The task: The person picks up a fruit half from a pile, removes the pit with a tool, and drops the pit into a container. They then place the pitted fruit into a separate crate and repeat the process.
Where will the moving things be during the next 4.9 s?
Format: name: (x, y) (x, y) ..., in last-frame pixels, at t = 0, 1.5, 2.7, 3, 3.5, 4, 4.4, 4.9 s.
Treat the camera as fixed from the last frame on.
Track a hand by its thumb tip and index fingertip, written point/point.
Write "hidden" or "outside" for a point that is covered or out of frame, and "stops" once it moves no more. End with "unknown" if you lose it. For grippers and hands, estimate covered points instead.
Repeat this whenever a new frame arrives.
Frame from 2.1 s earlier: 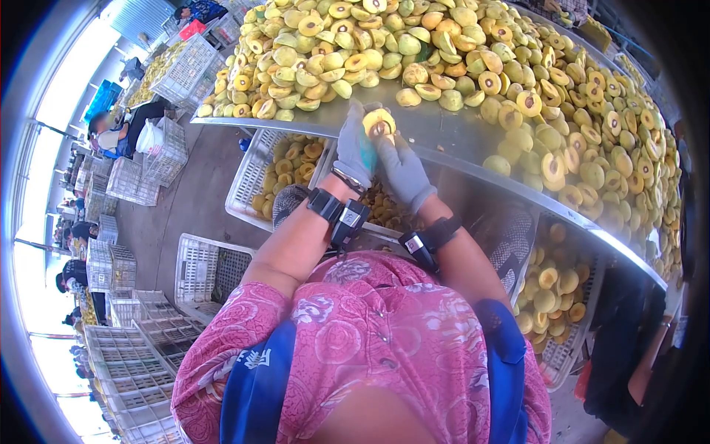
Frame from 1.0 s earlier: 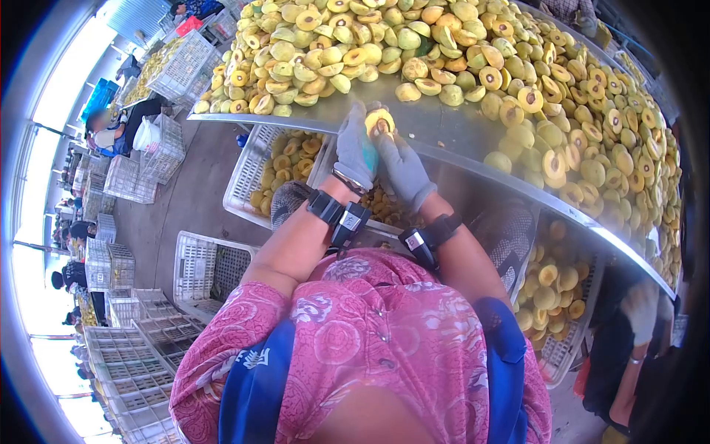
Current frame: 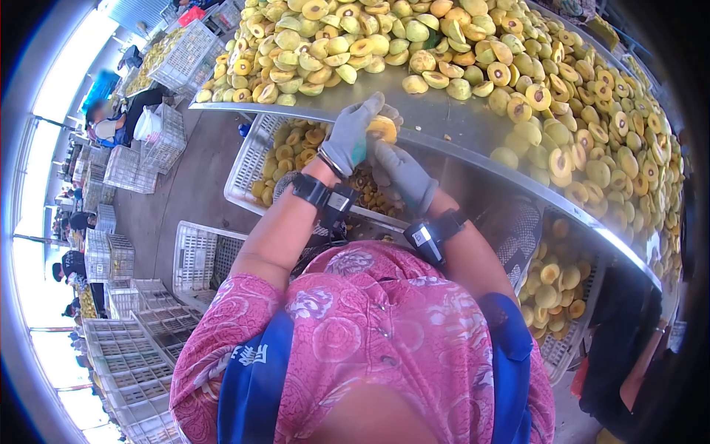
pitting tool: (375, 142) (362, 181) (399, 151) (409, 143) (387, 140) (374, 165) (377, 173) (397, 178)
yellow peach half: (382, 129) (351, 154) hidden hidden hidden hidden hidden hidden
yellow peach half: (415, 84) (415, 84) (410, 86) (394, 107) (389, 127) (382, 152) (315, 124) hidden
yellow peach half: (422, 62) (422, 62) (422, 62) (422, 62) (422, 62) (422, 62) (422, 62) (409, 73)
left hand: (378, 96)/(391, 115) (326, 129)/(348, 135) (412, 89)/(414, 87) (375, 90)/(399, 91) (376, 113)/(391, 112) (370, 116)/(394, 140) (310, 98)/(322, 102) (445, 69)/(429, 53)
right hand: (380, 140)/(374, 164) (372, 170)/(360, 193) (401, 212)/(400, 215) (407, 149)/(401, 156) (388, 146)/(383, 151) (382, 161)/(374, 185) (378, 176)/(376, 196) (383, 184)/(389, 182)

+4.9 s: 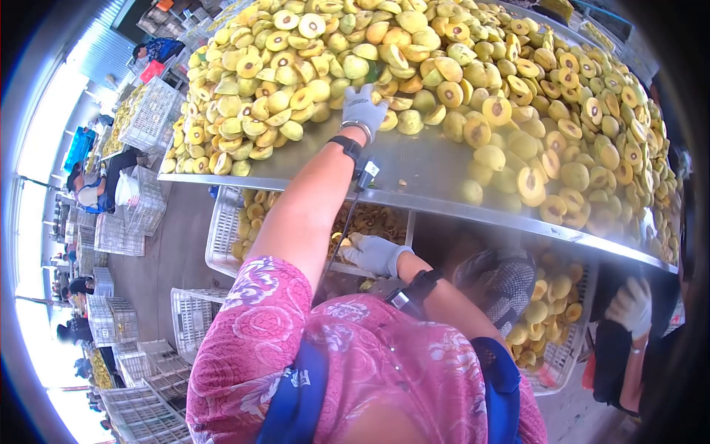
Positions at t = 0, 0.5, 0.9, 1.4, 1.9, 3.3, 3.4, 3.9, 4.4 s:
pitting tool: (355, 239) (346, 232) (328, 214) (331, 215) (324, 232) (318, 257) (333, 254) (350, 245) (337, 245)
yellow peach half: (349, 124) (338, 142) (309, 203) (319, 213) (322, 221) (258, 217) hidden hidden hidden
yellow peach half: (387, 120) (387, 120) (387, 120) (387, 120) (387, 120) (387, 120) (387, 120) (393, 146) (317, 195)
left hand: (389, 105)/(370, 89) (327, 130)/(338, 128) (284, 189)/(313, 181) (304, 202)/(321, 188) (302, 192)/(326, 200) (241, 199)/(256, 195) (242, 191)/(248, 183) (393, 154)/(385, 123) (325, 189)/(320, 172)
right hand: (341, 251)/(350, 241) (340, 240)/(347, 239) (329, 227)/(328, 234) (327, 225)/(327, 224) (325, 237)/(326, 253) (332, 246)/(325, 273) (341, 243)/(335, 268) (350, 240)/(346, 255) (347, 234)/(334, 258)

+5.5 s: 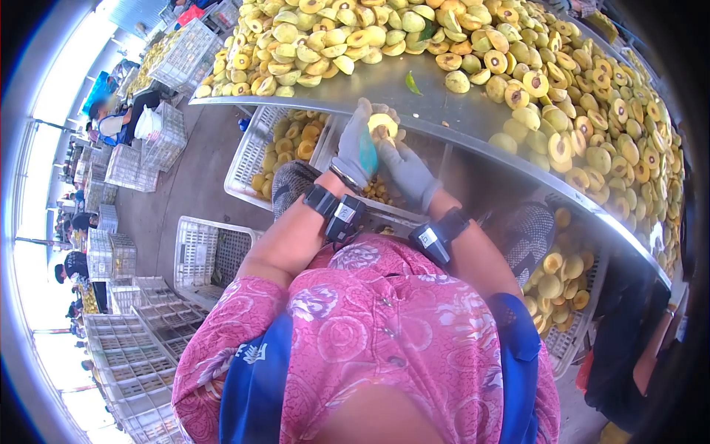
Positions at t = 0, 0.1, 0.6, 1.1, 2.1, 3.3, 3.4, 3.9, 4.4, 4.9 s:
pitting tool: (383, 137) (380, 137) (372, 148) (392, 162) (403, 139) (391, 132) (386, 133) (383, 137) (381, 141) (369, 151)
yellow peach half: (383, 125) (382, 127) (380, 136) (321, 120) hidden hidden hidden hidden hidden hidden
yellow peach half: (457, 82) (457, 82) (457, 82) (457, 82) (390, 96) (391, 120) (387, 122) (384, 127) (385, 129) (376, 136)
left hand: (362, 102)/(386, 110) (361, 99)/(386, 110) (372, 106)/(389, 126) (325, 91)/(330, 91) (372, 82)/(388, 85) (371, 104)/(389, 110) (365, 102)/(385, 109) (365, 98)/(389, 114) (367, 96)/(393, 117) (357, 101)/(384, 123)
right hand: (381, 141)/(377, 152) (380, 142)/(375, 155) (383, 146)/(375, 171) (393, 159)/(385, 180) (402, 138)/(394, 149) (387, 141)/(389, 143) (384, 140)/(380, 147) (383, 140)/(376, 161) (385, 143)/(376, 166) (376, 148)/(371, 171)

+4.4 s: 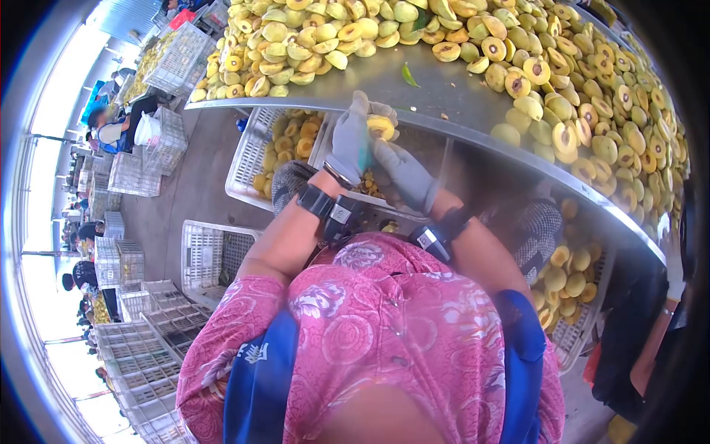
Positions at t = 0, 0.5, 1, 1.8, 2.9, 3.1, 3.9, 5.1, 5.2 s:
pitting tool: (376, 140) (363, 151) (347, 166) (335, 169) (331, 166) (330, 167) (351, 153) hidden hidden
yellow peach half: (380, 127) (369, 135) (356, 149) (342, 153) (341, 150) (338, 150) hidden hidden hidden
left hand: (359, 93)/(387, 113) (347, 100)/(378, 121) (341, 113)/(365, 135) (326, 118)/(351, 142) (322, 119)/(347, 139) (314, 118)/(341, 135) (261, 119)/(262, 114) (347, 74)/(343, 75) (347, 73)/(342, 76)
right hand: (380, 141)/(372, 165) (370, 147)/(367, 171) (356, 161)/(353, 185) (342, 163)/(340, 187) (336, 158)/(339, 185) (338, 158)/(339, 184) (348, 156)/(345, 175) (429, 1)/outside (431, 11)/outside

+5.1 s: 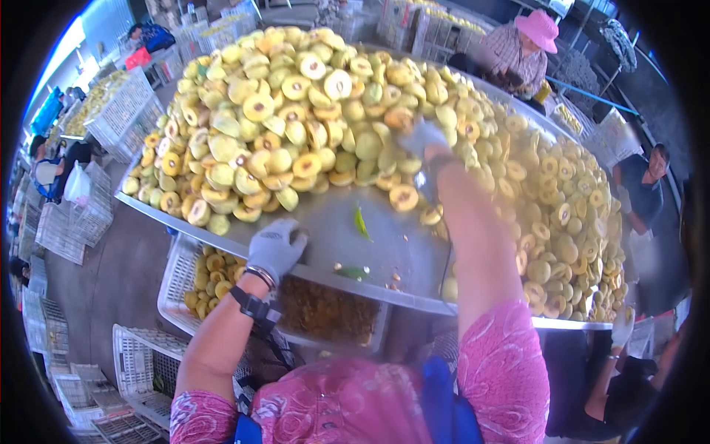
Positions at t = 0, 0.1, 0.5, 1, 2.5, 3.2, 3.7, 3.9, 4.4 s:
pitting tool: hidden hidden (382, 195) (350, 285) (317, 345) (326, 356) (326, 333) (327, 336) (337, 318)
yellow peach half: hidden hidden (340, 255) (340, 258) (323, 302) (253, 291) hidden hidden hidden
yellow peach half: hidden hidden hidden hidden (300, 249) (300, 249) (313, 221) (312, 228) (313, 286)
left hand: (305, 233)/(298, 229) (305, 233)/(297, 231) (303, 237)/(294, 226) (319, 265)/(351, 260) (294, 304)/(321, 307) (233, 290)/(247, 279) (317, 230)/(315, 206) (317, 236)/(315, 215) (299, 272)/(310, 256)
right hand: (399, 136)/(416, 119) (397, 149)/(412, 131) (378, 206)/(393, 183) (340, 297)/(357, 265) (316, 359)/(318, 351) (337, 352)/(327, 371) (330, 335)/(324, 346) (331, 339)/(326, 350) (335, 335)/(330, 326)

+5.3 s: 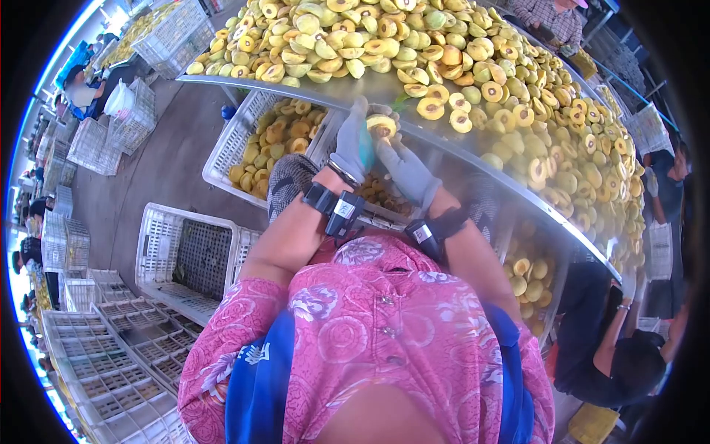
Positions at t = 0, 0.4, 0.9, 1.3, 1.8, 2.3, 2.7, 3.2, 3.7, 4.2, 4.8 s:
pitting tool: (383, 137) (371, 157) (385, 160) (401, 172) (417, 141) (400, 130) (391, 135) (382, 146) (394, 162) (393, 152) (390, 140)
yellow peach half: (380, 127) (381, 141) hidden hidden hidden hidden hidden hidden hidden hidden hidden
yellow peach half: (430, 108) (430, 108) (430, 108) (439, 115) (396, 105) (397, 120) (394, 124) (391, 134) hidden hidden hidden
yellow peach half: (437, 94) (437, 94) (437, 94) (437, 94) (437, 94) (437, 94) (437, 94) (437, 94) (432, 92) (426, 89) (344, 113)
left hand: (360, 97)/(386, 112) (372, 104)/(391, 131) (367, 84)/(359, 76) (442, 116)/(435, 95) (390, 94)/(401, 93) (381, 104)/(397, 105) (376, 99)/(395, 112) (387, 106)/(396, 124) (351, 92)/(353, 90) (424, 95)/(414, 86) (346, 105)/(351, 100)
right hand: (380, 141)/(375, 145) (382, 151)/(370, 173) (391, 158)/(381, 176) (402, 160)/(396, 175) (414, 139)/(406, 141) (399, 137)/(400, 129) (391, 140)/(387, 141) (391, 145)/(379, 166) (399, 153)/(386, 168) (431, 136)/(418, 150) (383, 140)/(379, 142)

